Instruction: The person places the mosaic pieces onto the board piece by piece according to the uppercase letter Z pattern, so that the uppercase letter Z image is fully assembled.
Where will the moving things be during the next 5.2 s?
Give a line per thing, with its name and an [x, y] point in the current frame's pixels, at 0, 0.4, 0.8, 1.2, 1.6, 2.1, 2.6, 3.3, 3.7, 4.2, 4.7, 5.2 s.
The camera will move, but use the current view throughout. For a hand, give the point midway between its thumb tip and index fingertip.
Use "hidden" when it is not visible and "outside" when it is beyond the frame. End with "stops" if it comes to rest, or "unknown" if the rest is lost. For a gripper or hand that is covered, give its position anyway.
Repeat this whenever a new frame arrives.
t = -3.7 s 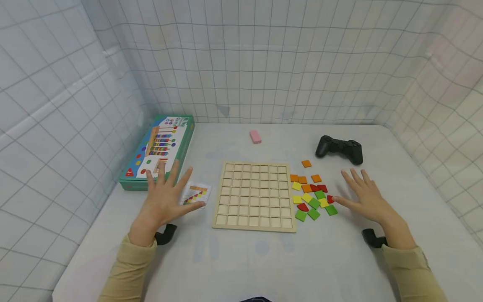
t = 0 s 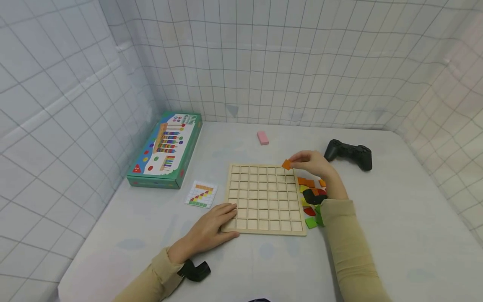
orange square mosaic tile: [287, 165] [254, 168] [245, 175] stops
right hand: [282, 163] [250, 166] [239, 172] [242, 167] [267, 155] [299, 157] [317, 166] [320, 173] [319, 176] [317, 178] stops

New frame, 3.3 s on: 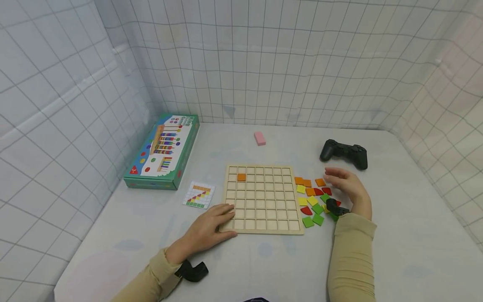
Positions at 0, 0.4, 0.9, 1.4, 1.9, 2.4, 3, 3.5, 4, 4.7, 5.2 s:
orange square mosaic tile: [320, 182] [320, 182] [320, 182] [321, 180] [321, 180] [288, 170] [253, 177] stops
right hand: [317, 173] [316, 175] [313, 178] [312, 179] [311, 178] [281, 168] [245, 172] [244, 173] [249, 170] [286, 159] [298, 168]

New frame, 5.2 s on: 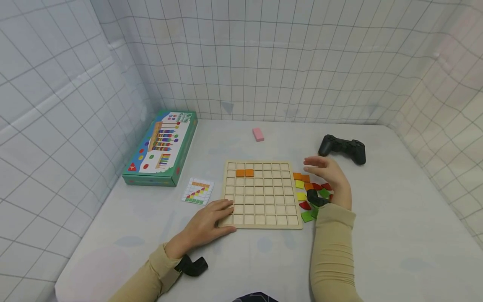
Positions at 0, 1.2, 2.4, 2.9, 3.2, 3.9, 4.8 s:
orange square mosaic tile: [306, 178] [307, 178] [266, 170] [258, 173] stops
right hand: [297, 164] [298, 175] [257, 167] [247, 169] [247, 170] [248, 170] [282, 157]

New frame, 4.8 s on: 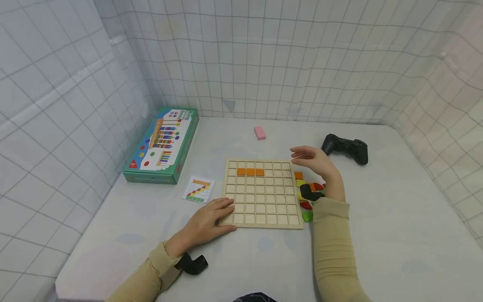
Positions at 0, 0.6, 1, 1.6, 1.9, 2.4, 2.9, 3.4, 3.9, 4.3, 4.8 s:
orange square mosaic tile: [299, 175] [299, 175] [299, 175] [299, 175] [298, 176] [299, 175] [295, 168] [271, 171] stops
right hand: [284, 156] [297, 162] [295, 165] [291, 171] [290, 172] [291, 173] [287, 167] [264, 166] [263, 167] [278, 159] [301, 162]

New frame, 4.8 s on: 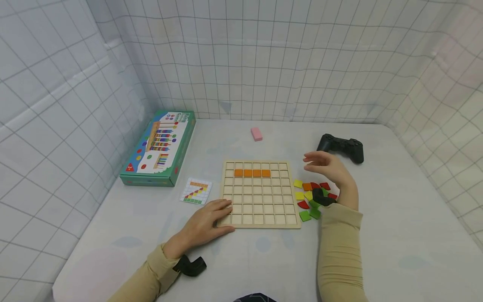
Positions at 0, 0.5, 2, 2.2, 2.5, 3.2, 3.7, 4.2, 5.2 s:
orange square mosaic tile: [307, 186] [307, 186] [307, 187] [307, 186] [307, 186] [307, 184] [306, 180] [306, 179] [301, 171]
right hand: [297, 162] [302, 168] [299, 181] [299, 182] [298, 183] [299, 183] [298, 180] [298, 179] [293, 173]

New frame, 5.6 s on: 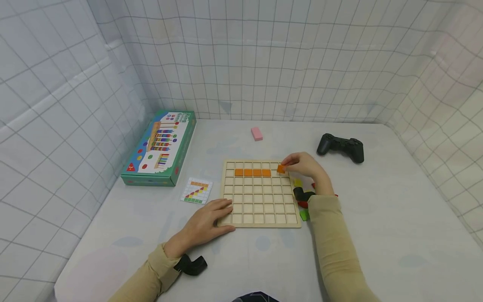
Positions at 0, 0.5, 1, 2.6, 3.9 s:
right hand: [276, 167] [269, 169] [272, 164] [291, 176] [292, 181]

